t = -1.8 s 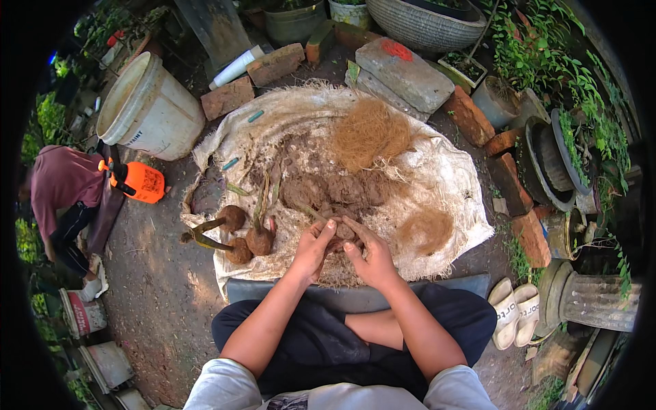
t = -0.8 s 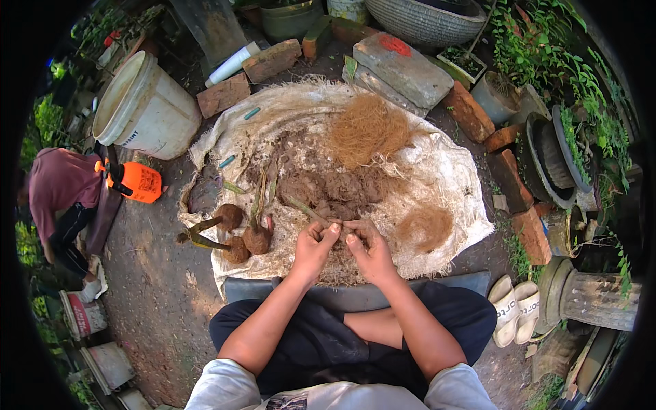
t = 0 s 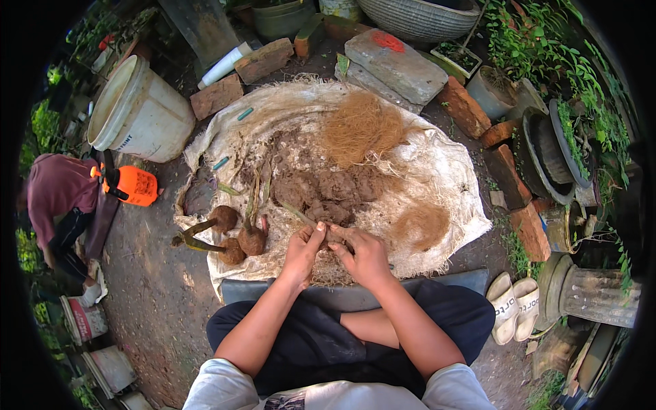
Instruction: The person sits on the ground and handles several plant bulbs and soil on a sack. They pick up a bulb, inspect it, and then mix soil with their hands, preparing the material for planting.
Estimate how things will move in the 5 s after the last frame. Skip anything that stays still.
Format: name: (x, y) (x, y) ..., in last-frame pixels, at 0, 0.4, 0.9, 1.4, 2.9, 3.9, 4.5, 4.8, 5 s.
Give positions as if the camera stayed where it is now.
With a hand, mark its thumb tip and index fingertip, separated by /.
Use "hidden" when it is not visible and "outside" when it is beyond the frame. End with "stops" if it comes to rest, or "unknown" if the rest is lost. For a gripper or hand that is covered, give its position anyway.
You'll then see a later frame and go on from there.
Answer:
sprouted bulb coated in mud: (324, 231) (322, 229) (294, 223) (313, 225) (333, 232) (329, 233) (330, 235) (330, 235) (339, 219)
left hand: (320, 223)/(330, 225) (316, 218)/(333, 218) (280, 207)/(297, 229) (298, 212)/(326, 208) (323, 225)/(327, 220) (319, 223)/(328, 217) (321, 225)/(333, 219) (319, 221)/(331, 215) (319, 219)/(331, 209)
right hand: (332, 245)/(337, 228) (338, 243)/(337, 226) (339, 243)/(342, 216) (335, 241)/(339, 218) (332, 246)/(335, 238) (334, 241)/(328, 239) (337, 239)/(328, 250) (334, 240)/(331, 254) (342, 233)/(334, 238)

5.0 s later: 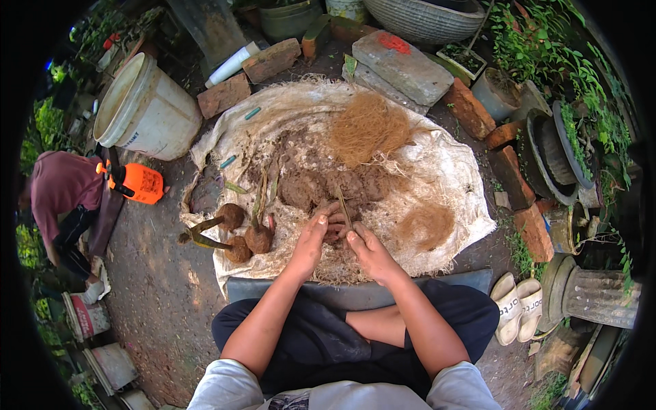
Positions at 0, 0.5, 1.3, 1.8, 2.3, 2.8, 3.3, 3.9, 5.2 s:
sprouted bulb coated in mud: (346, 218) (323, 222) (285, 190) (285, 201) (304, 225) (355, 257) (342, 275) (325, 265) (330, 255)
left hand: (327, 217)/(338, 208) (312, 207)/(336, 212) (290, 192)/(295, 175) (298, 197)/(301, 204) (314, 229)/(309, 228) (358, 274)/(349, 253) (350, 289)/(335, 269) (342, 278)/(340, 270) (348, 253)/(344, 259)
right hand: (349, 232)/(341, 237) (374, 237)/(354, 212) (336, 231)/(336, 205) (341, 250)/(339, 229) (341, 232)/(344, 215) (366, 265)/(374, 246) (354, 283)/(361, 267) (347, 289)/(354, 272) (353, 267)/(354, 259)

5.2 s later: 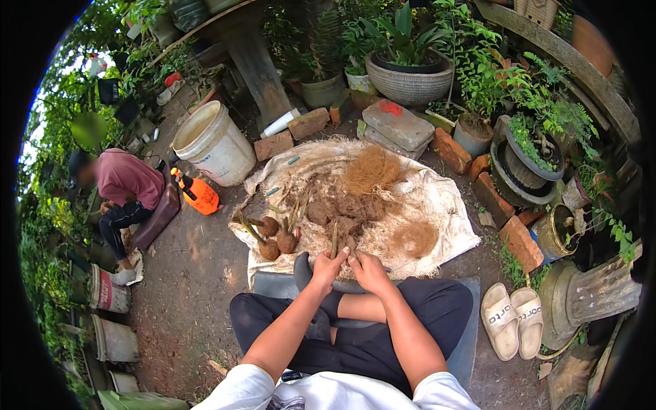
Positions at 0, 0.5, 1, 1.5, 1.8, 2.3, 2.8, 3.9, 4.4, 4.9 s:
sprouted bulb coated in mud: (334, 249) (321, 241) (325, 214) (347, 225) (336, 223) (311, 225) (321, 245) (334, 250) (330, 249) (327, 247)
left hand: (347, 248)/(345, 255) (334, 240)/(329, 247) (334, 217)/(322, 220) (355, 232)/(347, 242) (344, 226)/(340, 233) (321, 225)/(319, 233) (332, 245)/(332, 253) (341, 253)/(342, 259) (340, 251)/(338, 259) (338, 249)/(336, 257)
right hand: (350, 259)/(353, 257) (351, 257)/(358, 252) (363, 246)/(368, 243) (356, 249)/(361, 245) (353, 251)/(360, 247) (358, 253)/(362, 248) (352, 251)/(358, 238) (347, 259)/(351, 253) stops

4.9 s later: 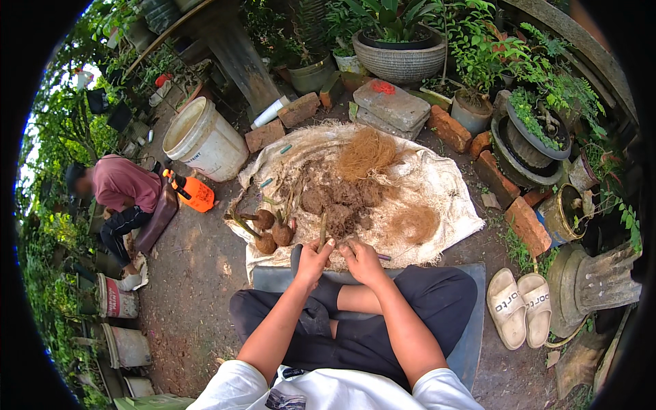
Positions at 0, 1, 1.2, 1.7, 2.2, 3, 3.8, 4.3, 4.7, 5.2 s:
sprouted bulb coated in mud: (322, 239) (314, 235) (316, 238) (314, 239) (325, 248) (334, 248) (337, 247) (340, 253) (336, 248) (334, 247)
left hand: (333, 240)/(333, 248) (307, 229)/(317, 225) (311, 235)/(320, 231) (307, 234)/(319, 232) (319, 243)/(331, 241) (337, 256)/(332, 233) (339, 254)/(341, 241) (344, 264)/(340, 250) (338, 260)/(329, 246) (329, 249)/(333, 253)
right hand: (340, 247)/(344, 244) (356, 236)/(360, 225) (356, 237)/(358, 224) (346, 248)/(347, 237) (336, 253)/(337, 249) (344, 245)/(335, 251) (348, 248)/(338, 250) (347, 250)/(342, 260) (346, 249)/(341, 255) (339, 253)/(345, 239)

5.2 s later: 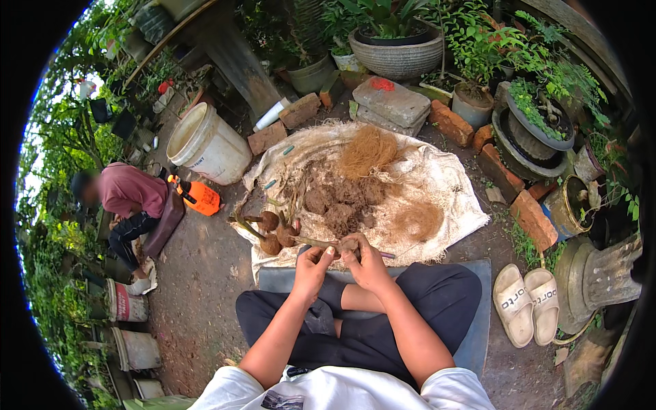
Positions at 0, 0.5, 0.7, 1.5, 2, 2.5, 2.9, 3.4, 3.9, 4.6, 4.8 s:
left hand: (331, 248)/(335, 252) (329, 243)/(336, 243) (328, 243)/(335, 240) (329, 245)/(334, 239) (338, 253)/(341, 249) (336, 248)/(342, 245) (330, 245)/(337, 243) (327, 242)/(334, 238) (327, 242)/(334, 237) (329, 240)/(339, 232) (335, 243)/(339, 234)
right hand: (341, 252)/(347, 238) (340, 259)/(345, 240) (339, 261)/(341, 240) (339, 258)/(344, 236) (340, 260)/(346, 241) (343, 253)/(349, 242) (338, 256)/(344, 237) (338, 254)/(341, 241) (342, 253)/(341, 239) (328, 270)/(329, 257) (331, 264)/(332, 255)

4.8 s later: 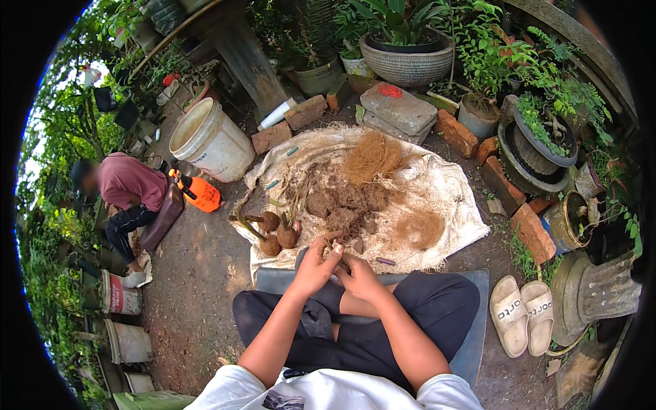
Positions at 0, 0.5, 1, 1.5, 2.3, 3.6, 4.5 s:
sprouted bulb coated in mud: (336, 259) (344, 254) (347, 259) (347, 259) (336, 257) (360, 248) (360, 253)
left hand: (337, 248)/(341, 239) (351, 249)/(350, 238) (344, 247)/(351, 238) (344, 249)/(346, 235) (320, 239)/(335, 234) (316, 246)/(326, 240) (355, 274)/(350, 256)
right hand: (332, 268)/(333, 259) (341, 263)/(344, 260) (336, 268)/(334, 259) (337, 267)/(340, 265) (333, 266)/(330, 258) (359, 244)/(347, 242) (364, 248)/(354, 248)

